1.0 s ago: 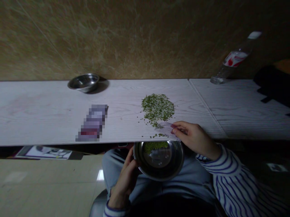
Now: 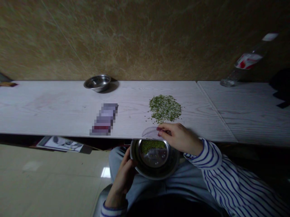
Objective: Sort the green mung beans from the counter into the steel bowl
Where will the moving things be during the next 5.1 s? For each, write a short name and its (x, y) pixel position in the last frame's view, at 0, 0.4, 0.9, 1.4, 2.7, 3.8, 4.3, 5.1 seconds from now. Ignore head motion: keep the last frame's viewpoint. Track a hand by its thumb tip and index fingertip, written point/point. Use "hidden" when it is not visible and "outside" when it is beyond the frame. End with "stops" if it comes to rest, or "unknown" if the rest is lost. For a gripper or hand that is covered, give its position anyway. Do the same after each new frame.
clear plastic protractor: (152, 133) (170, 127) (162, 129) (170, 124) (167, 127) (163, 127) (165, 126) (162, 123)
large steel bowl with mung beans: (155, 157) (156, 157) (155, 156) (154, 153) (152, 152) (151, 151) (150, 151) (148, 151)
left hand: (138, 160)/(136, 142) (139, 158)/(138, 142) (137, 156)/(136, 141) (136, 151)/(136, 138) (135, 150)/(135, 141) (133, 149)/(134, 139) stops
right hand: (159, 133)/(154, 131) (175, 129)/(172, 126) (169, 130)/(166, 128) (176, 125)/(173, 123) (172, 129)/(171, 127) (169, 128)/(166, 126) (170, 127)/(168, 125) (167, 125)/(165, 122)

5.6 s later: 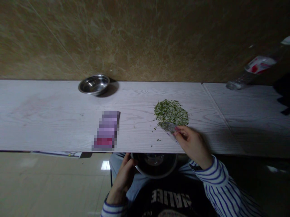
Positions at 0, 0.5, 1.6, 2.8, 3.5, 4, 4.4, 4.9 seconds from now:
clear plastic protractor: (169, 130) (168, 127) (170, 127) (167, 122) (161, 119) (153, 121) (143, 121) (148, 135)
left hand: (137, 161)/(137, 148) (137, 161)/(137, 148) (136, 161)/(135, 148) (136, 161)/(135, 147) (134, 161)/(132, 146) (133, 162)/(131, 146) (133, 164)/(132, 147) (137, 163)/(136, 146)
right hand: (175, 132)/(172, 129) (174, 130)/(171, 127) (175, 131)/(172, 127) (173, 126)/(169, 123) (167, 122)/(163, 120) (159, 121)/(155, 119) (147, 118)/(143, 119) (152, 131)/(148, 132)

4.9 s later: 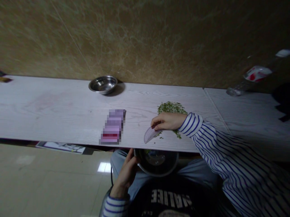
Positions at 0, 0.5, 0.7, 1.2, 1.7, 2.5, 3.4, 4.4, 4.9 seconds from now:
clear plastic protractor: (151, 133) (159, 126) (158, 131) (158, 144) (164, 138) (195, 136) (182, 135) (182, 115) (184, 119)
large steel bowl with mung beans: (156, 159) (160, 160) (161, 161) (160, 161) (163, 162) (166, 166) (170, 168) (178, 169) (180, 168)
left hand: (140, 159)/(139, 144) (143, 159)/(142, 144) (144, 159)/(143, 144) (144, 160)/(142, 144) (146, 163)/(145, 147) (151, 170)/(147, 153) (156, 168)/(151, 154) (163, 168)/(158, 151) (165, 166)/(159, 149)
right hand: (155, 129)/(152, 130) (165, 126)/(161, 125) (165, 130)/(161, 129) (165, 142)/(161, 140) (171, 138)/(166, 136) (200, 138)/(196, 133) (189, 135)/(184, 131) (188, 114)/(182, 112) (193, 120)/(187, 118)

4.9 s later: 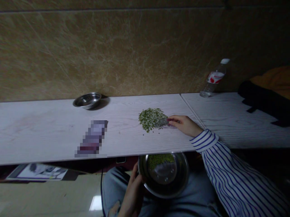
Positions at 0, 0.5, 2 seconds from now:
clear plastic protractor: (163, 122) (169, 124) (172, 125)
right hand: (170, 122)/(165, 121) (175, 122)/(170, 121) (176, 126)/(173, 124)

